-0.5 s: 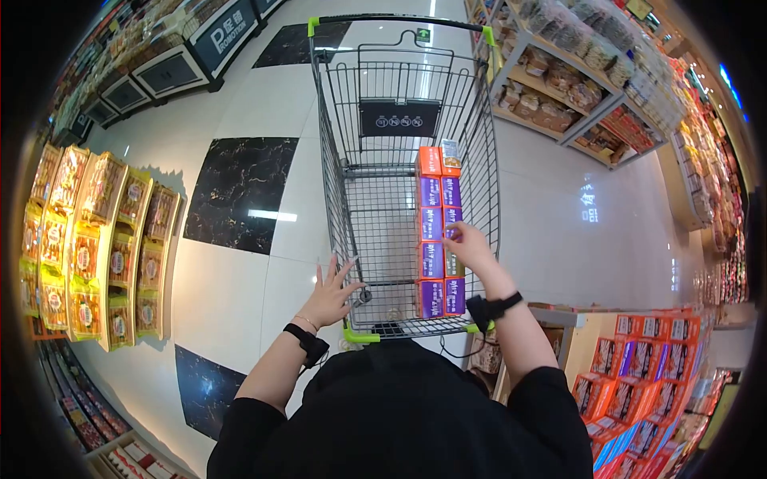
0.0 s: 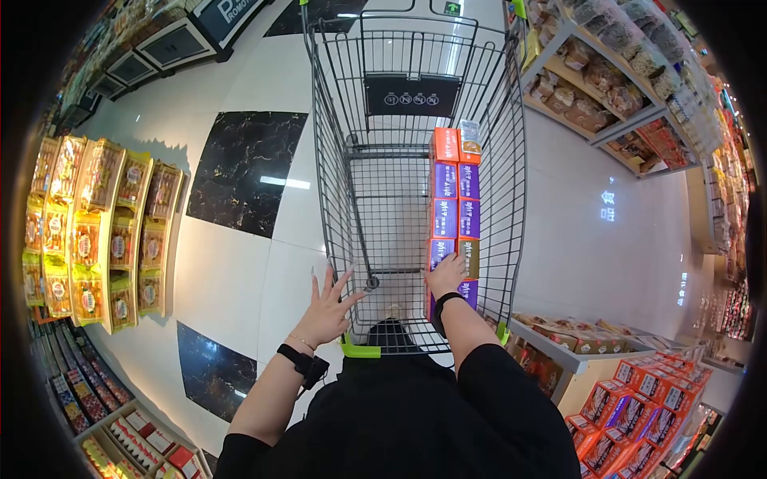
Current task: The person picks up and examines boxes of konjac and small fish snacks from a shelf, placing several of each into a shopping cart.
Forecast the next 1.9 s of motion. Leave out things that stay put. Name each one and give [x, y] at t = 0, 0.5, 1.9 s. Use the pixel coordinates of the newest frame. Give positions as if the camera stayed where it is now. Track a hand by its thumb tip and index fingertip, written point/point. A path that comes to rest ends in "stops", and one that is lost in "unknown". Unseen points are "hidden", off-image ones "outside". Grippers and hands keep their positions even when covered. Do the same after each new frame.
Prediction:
orange and purple fish snack box: [441, 255] [407, 245] [348, 429]
left hand: [343, 320]/[364, 295] [346, 308]/[359, 282] [353, 426]/[362, 451]
right hand: [426, 270]/[457, 253] [412, 261]/[431, 232] outside

